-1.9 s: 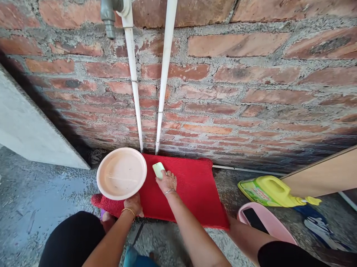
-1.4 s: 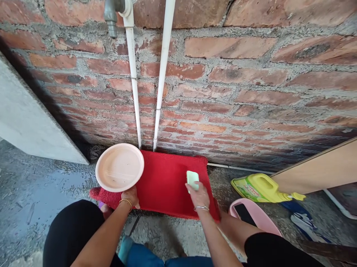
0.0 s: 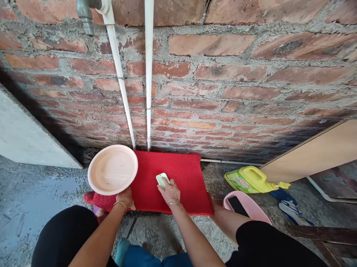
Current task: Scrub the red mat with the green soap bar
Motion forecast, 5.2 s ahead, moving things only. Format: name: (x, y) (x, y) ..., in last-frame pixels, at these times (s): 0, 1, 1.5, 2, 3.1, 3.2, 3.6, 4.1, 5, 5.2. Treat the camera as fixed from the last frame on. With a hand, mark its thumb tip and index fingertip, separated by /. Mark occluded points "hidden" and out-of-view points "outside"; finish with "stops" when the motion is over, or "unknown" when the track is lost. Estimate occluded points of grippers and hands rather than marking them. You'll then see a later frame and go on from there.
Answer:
green soap bar: (163, 180) (188, 193) (197, 198) (202, 202) (204, 194) (203, 195) (203, 196) (197, 195) (169, 210) (193, 208)
right hand: (160, 186)/(162, 178) (185, 196)/(188, 190) (192, 202)/(200, 194) (198, 209)/(203, 199) (200, 198)/(210, 193) (200, 199)/(208, 194) (198, 199)/(209, 194) (193, 199)/(203, 193) (169, 218)/(173, 209) (186, 214)/(194, 209)

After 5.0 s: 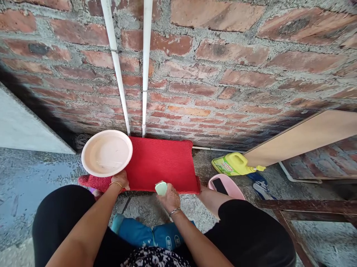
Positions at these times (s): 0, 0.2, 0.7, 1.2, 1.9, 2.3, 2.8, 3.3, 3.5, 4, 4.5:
green soap bar: (161, 188) (182, 186) (158, 186) (148, 184) (143, 184) (128, 178) (128, 175) (145, 171) (134, 169) (129, 177) (138, 176)
left hand: (126, 190)/(125, 178) (126, 190)/(125, 178) (126, 190)/(125, 175) (122, 180)/(125, 177) (146, 180)/(144, 179) (127, 173)/(125, 172) (132, 182)/(127, 171) (146, 177)/(142, 166) (139, 173)/(132, 165) (135, 180)/(127, 174) (144, 182)/(138, 172)
right hand: (161, 195)/(165, 187) (176, 191)/(184, 188) (153, 192)/(161, 186) (144, 189)/(151, 182) (149, 187)/(149, 180) (172, 176)/(174, 169) stops

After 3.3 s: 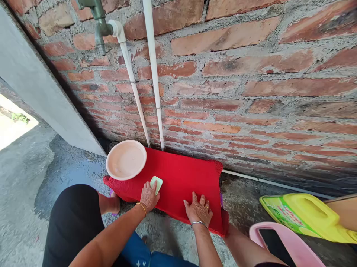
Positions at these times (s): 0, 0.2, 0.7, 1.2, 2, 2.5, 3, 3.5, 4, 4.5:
green soap bar: (156, 185) (145, 180) (140, 186) (148, 188) (161, 179) (155, 167) (153, 163) (155, 158) (164, 157) (177, 164)
left hand: (156, 192)/(154, 179) (150, 185)/(144, 176) (144, 191)/(139, 183) (153, 196)/(149, 184) (164, 187)/(159, 175) (161, 171)/(154, 164) (158, 167)/(151, 161) (160, 161)/(153, 156) (169, 162)/(163, 154) (182, 171)/(176, 161)

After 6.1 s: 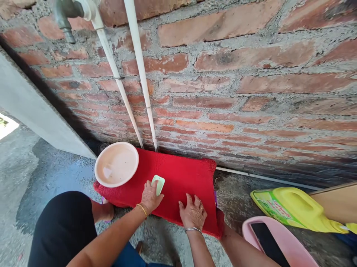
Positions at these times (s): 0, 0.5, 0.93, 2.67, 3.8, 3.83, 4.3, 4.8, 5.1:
green soap bar: (158, 185) (167, 199) (169, 201) (195, 192) hidden hidden (205, 209) (211, 210) (182, 193)
left hand: (161, 195)/(157, 181) (165, 215)/(166, 196) (164, 220)/(170, 198) (136, 203)/(132, 191) stops
right hand: (182, 201)/(186, 194) (168, 201)/(168, 197) (175, 196)/(172, 193) (183, 194)/(192, 189) unknown

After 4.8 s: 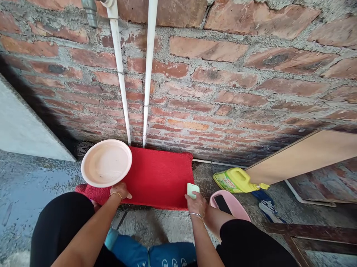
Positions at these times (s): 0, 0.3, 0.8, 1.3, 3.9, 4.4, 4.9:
green soap bar: (193, 191) (171, 182) (180, 182) (194, 186) (150, 171) stops
right hand: (187, 194)/(191, 192) (167, 188)/(170, 183) (176, 187)/(178, 183) (187, 186)/(192, 186) unknown

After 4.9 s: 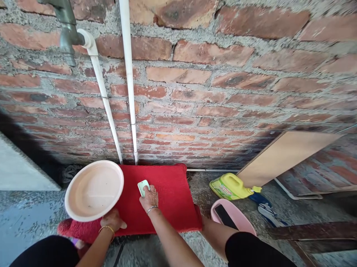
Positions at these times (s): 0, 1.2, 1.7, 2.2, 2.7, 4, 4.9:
green soap bar: (144, 188) (164, 215) (155, 202) (147, 190) (140, 180) (166, 195) (175, 194)
right hand: (143, 198)/(144, 190) (165, 230)/(163, 218) unknown

